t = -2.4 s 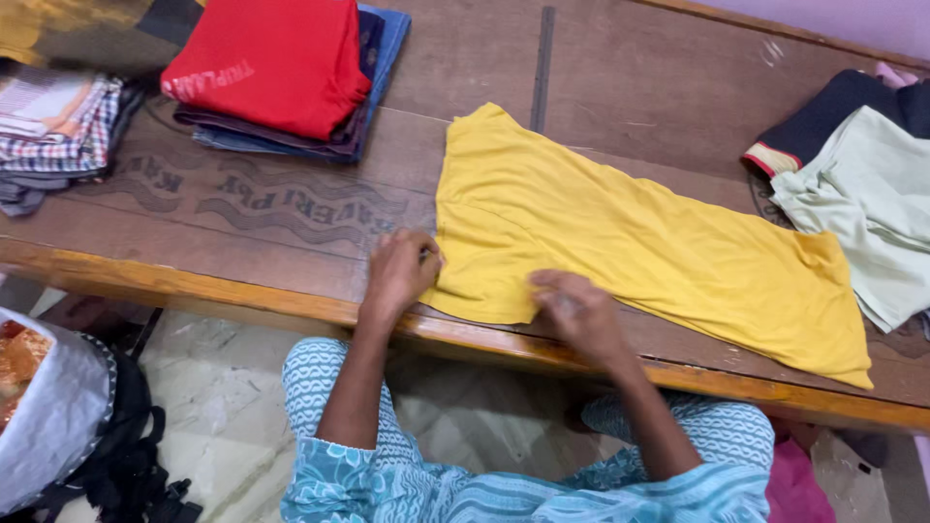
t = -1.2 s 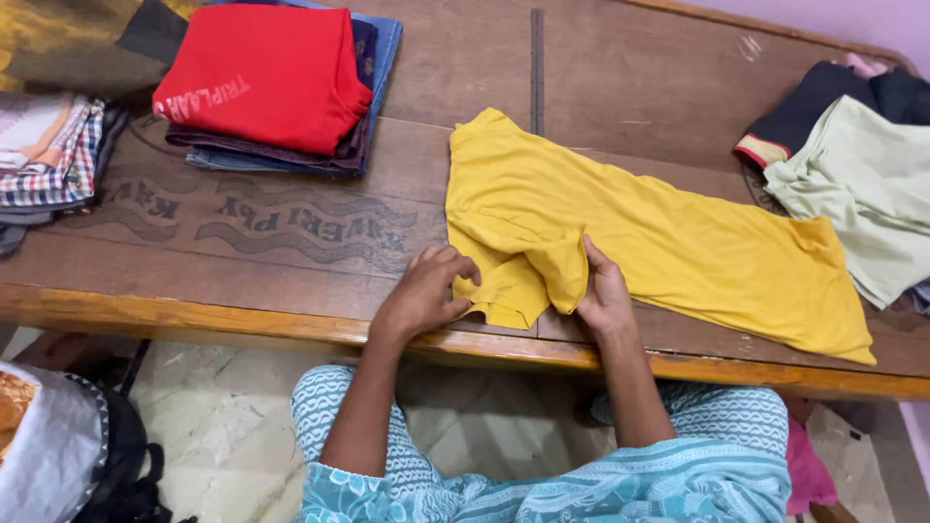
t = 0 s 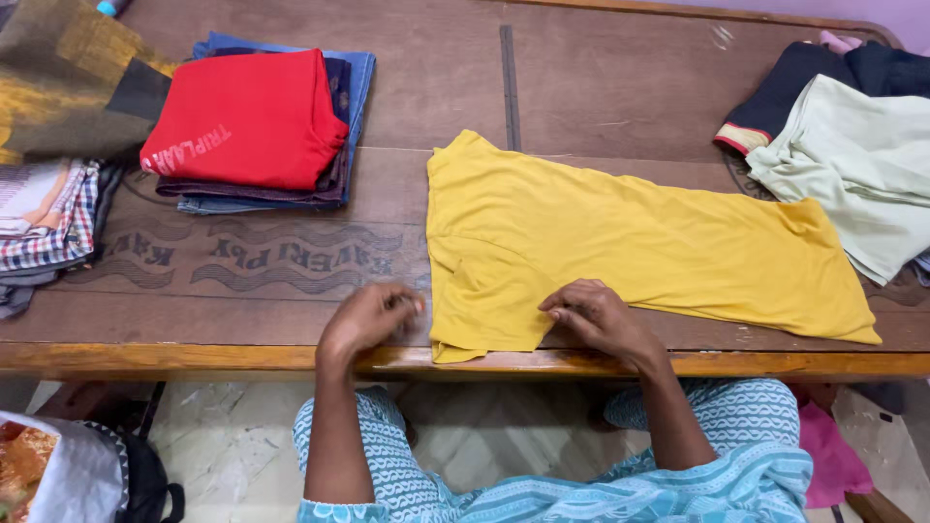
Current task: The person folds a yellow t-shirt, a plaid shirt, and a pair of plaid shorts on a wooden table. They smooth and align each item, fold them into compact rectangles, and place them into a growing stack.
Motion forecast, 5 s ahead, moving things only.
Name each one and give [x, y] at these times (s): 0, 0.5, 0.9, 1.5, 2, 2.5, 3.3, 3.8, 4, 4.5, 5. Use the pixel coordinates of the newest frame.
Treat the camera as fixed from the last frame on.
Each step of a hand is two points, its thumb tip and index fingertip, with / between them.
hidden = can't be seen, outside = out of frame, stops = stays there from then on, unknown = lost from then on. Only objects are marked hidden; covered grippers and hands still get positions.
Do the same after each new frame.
yellow t-shirt: [625, 250] [630, 246] [615, 234] [571, 237] [570, 239] [573, 245] [566, 229] stops
left hand: [417, 307]/[418, 306] [420, 245]/[419, 232] [497, 240]/[474, 199] [471, 243]/[440, 204] [471, 243]/[445, 207] [473, 250]/[442, 211] [478, 254]/[458, 222] [479, 255]/[459, 221] [479, 256]/[459, 219] [480, 262]/[462, 221] [485, 269]/[465, 222]
right hand: [554, 314]/[549, 311] [549, 295]/[535, 276] [576, 242]/[576, 210] [704, 248]/[725, 229] [725, 241]/[742, 217] [808, 266]/[814, 245] [829, 239]/[831, 243] [805, 265]/[820, 234] [791, 266]/[800, 243] [844, 267]/[841, 257] [802, 269]/[810, 266]

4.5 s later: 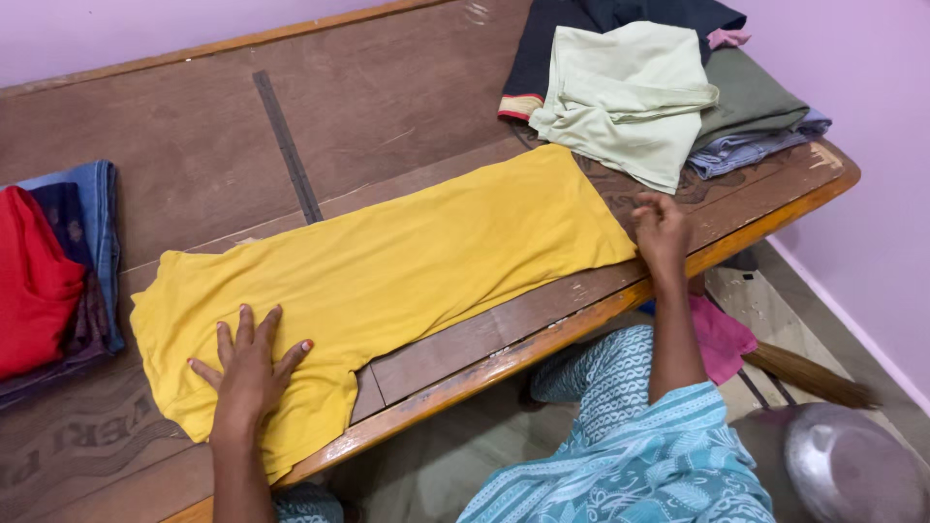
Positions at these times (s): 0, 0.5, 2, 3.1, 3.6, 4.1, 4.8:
left hand: [311, 347]/[276, 310] [319, 352]/[281, 309] [305, 329]/[254, 295] stops
right hand: [646, 207]/[641, 199] [618, 220]/[623, 215] [517, 186]/[529, 160] [570, 160]/[577, 161] [586, 146]/[586, 145] [573, 164]/[576, 149] [570, 218]/[589, 193]

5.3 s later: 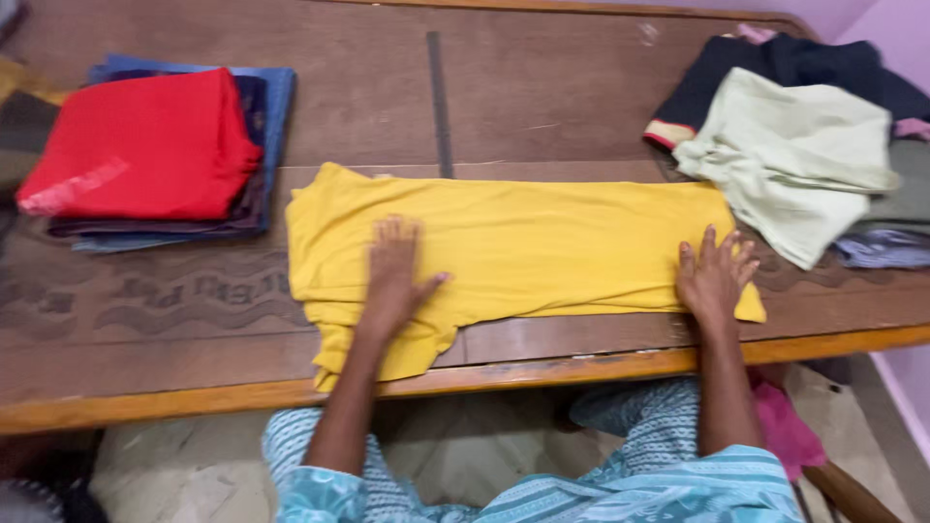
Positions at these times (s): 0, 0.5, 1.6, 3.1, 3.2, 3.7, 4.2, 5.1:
yellow t-shirt: [501, 253] [509, 249] [522, 255] [525, 262] [527, 262] [523, 260] [499, 254] [497, 245]
left hand: [451, 277]/[414, 219] [502, 349]/[486, 275] [376, 270]/[345, 204] [333, 209]/[323, 197] [328, 199]/[319, 191] [358, 204]/[356, 172] [390, 218]/[376, 185] [394, 222]/[379, 189]
right hand: [684, 246]/[713, 226] [656, 243]/[678, 222] [666, 246]/[691, 226] [672, 249]/[698, 228] [672, 250]/[698, 228] [669, 248]/[695, 227] [663, 251]/[688, 229] [658, 248]/[684, 223]

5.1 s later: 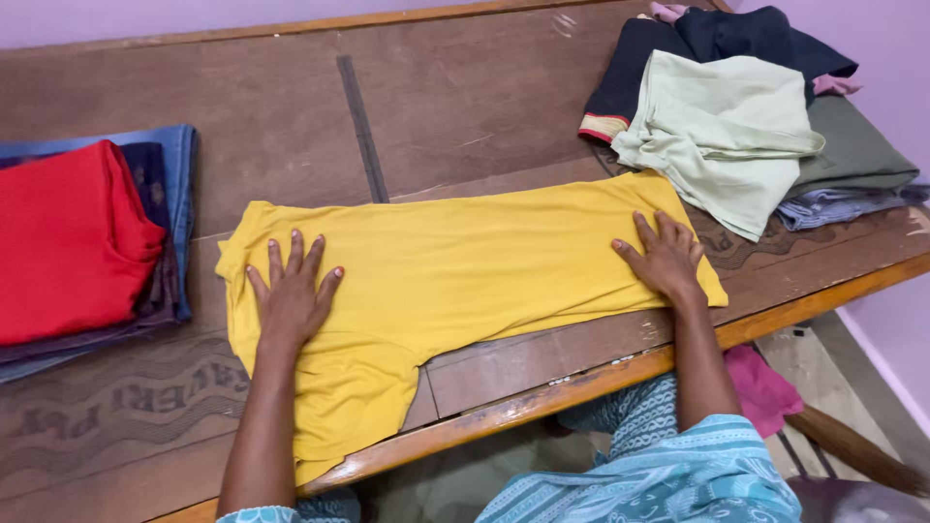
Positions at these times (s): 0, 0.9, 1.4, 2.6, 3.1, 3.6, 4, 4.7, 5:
yellow t-shirt: [453, 273] [451, 277] [425, 322] [420, 322] [472, 286] [485, 273] [499, 268] [495, 273] [494, 275]
left hand: [339, 271]/[319, 238] [245, 322]/[216, 316] [323, 413]/[305, 415] [285, 332]/[291, 322] [245, 313]/[242, 293] [249, 321]/[234, 301] [247, 324]/[231, 310] [299, 296]/[293, 274] [316, 295]/[281, 259]
right hand: [617, 246]/[639, 216] [556, 264]/[552, 246] [337, 494]/[336, 475] [348, 505]/[327, 478] [411, 234]/[407, 221] [359, 297]/[355, 254] [423, 244]/[433, 206] [416, 259]/[425, 218] [416, 260]/[423, 220]

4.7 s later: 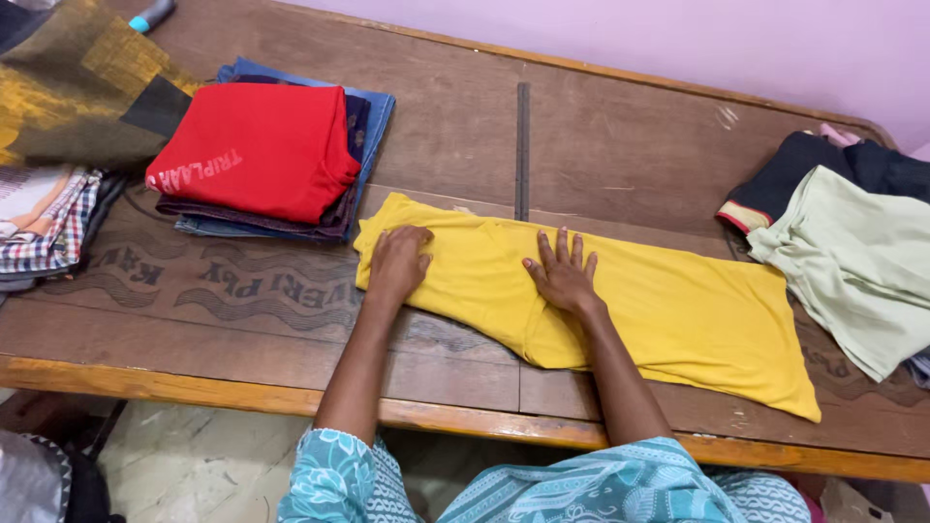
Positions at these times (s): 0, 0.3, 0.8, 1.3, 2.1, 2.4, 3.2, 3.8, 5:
yellow t-shirt: [593, 298] [590, 300] [571, 295] [563, 298] [565, 291] [568, 289] [576, 291] [592, 299] [582, 314]
left hand: [427, 254]/[429, 234] [438, 258]/[422, 220] [443, 272]/[416, 221] [442, 274]/[417, 224] [491, 288]/[477, 248] [492, 288]/[478, 247] [496, 293]/[480, 249] [477, 248]/[459, 215] [422, 266]/[387, 226]
right hand: [526, 262]/[542, 232] [526, 262]/[541, 233] [591, 259]/[610, 236] [729, 290]/[752, 276] [713, 336]/[736, 316] [736, 340]/[755, 324] [740, 348]/[787, 331] [707, 310]/[731, 289] [713, 292]/[736, 276]

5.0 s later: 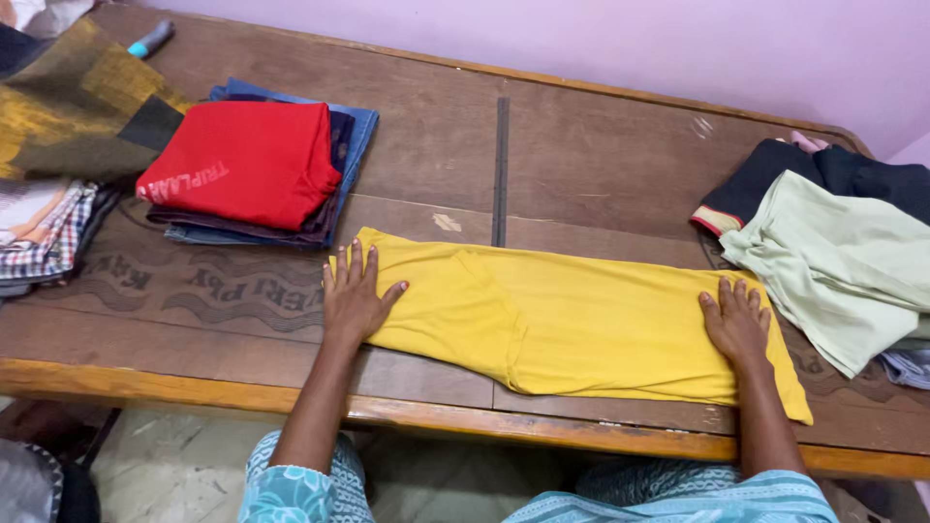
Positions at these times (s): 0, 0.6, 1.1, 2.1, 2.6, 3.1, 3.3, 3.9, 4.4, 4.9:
yellow t-shirt: [570, 323] [570, 326] [570, 328] [572, 326] [573, 324] [606, 316] [610, 321] [623, 332] stops
left hand: [405, 285]/[370, 247] [406, 295]/[379, 256] [397, 278]/[392, 248] [362, 302]/[328, 283] [377, 307]/[350, 283] [436, 284]/[448, 274] [416, 256]/[422, 243] [448, 276]/[447, 260] [516, 338]/[513, 297] [528, 304]/[534, 273]
right hand: [703, 293]/[726, 275] [422, 316]/[428, 273] [429, 304]/[441, 265] [381, 334]/[393, 290] [397, 322]/[401, 293] [447, 272]/[434, 273] [456, 281]/[452, 267] [615, 314]/[634, 299] [619, 310]/[631, 279] [582, 312]/[599, 279]

